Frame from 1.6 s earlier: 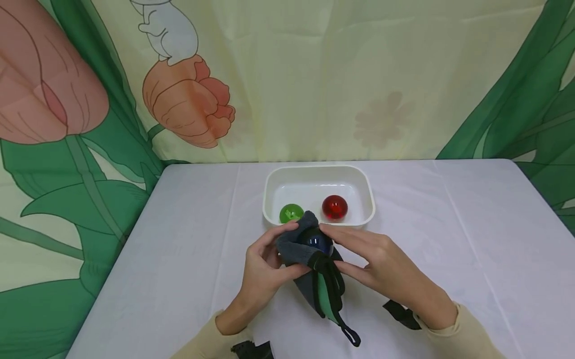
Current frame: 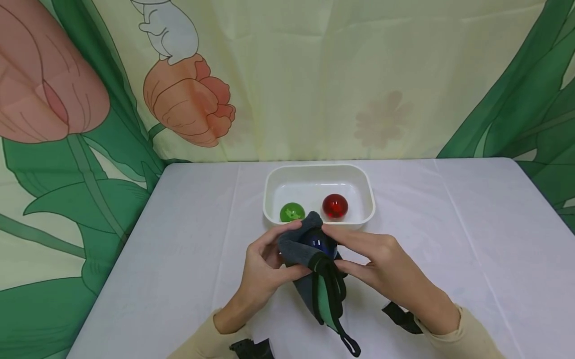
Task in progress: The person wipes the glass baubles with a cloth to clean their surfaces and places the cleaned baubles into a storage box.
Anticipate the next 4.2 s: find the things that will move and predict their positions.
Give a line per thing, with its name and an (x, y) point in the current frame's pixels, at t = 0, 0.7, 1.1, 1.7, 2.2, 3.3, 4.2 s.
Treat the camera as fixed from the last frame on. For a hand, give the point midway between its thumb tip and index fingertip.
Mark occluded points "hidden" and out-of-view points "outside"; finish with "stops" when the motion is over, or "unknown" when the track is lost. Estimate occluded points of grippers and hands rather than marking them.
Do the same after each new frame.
blue glass bauble: (320, 242) (318, 243) (321, 243) (327, 230) (329, 208) (322, 207) (317, 210)
gray and green cloth: (313, 266) (311, 266) (311, 263) (304, 256) (306, 248) (302, 257) (302, 269)
left hand: (306, 246) (306, 248) (305, 248) (296, 245) (296, 239) (288, 253) (276, 265)
right hand: (333, 251) (328, 249) (329, 246) (333, 234) (333, 211) (322, 210) (319, 212)

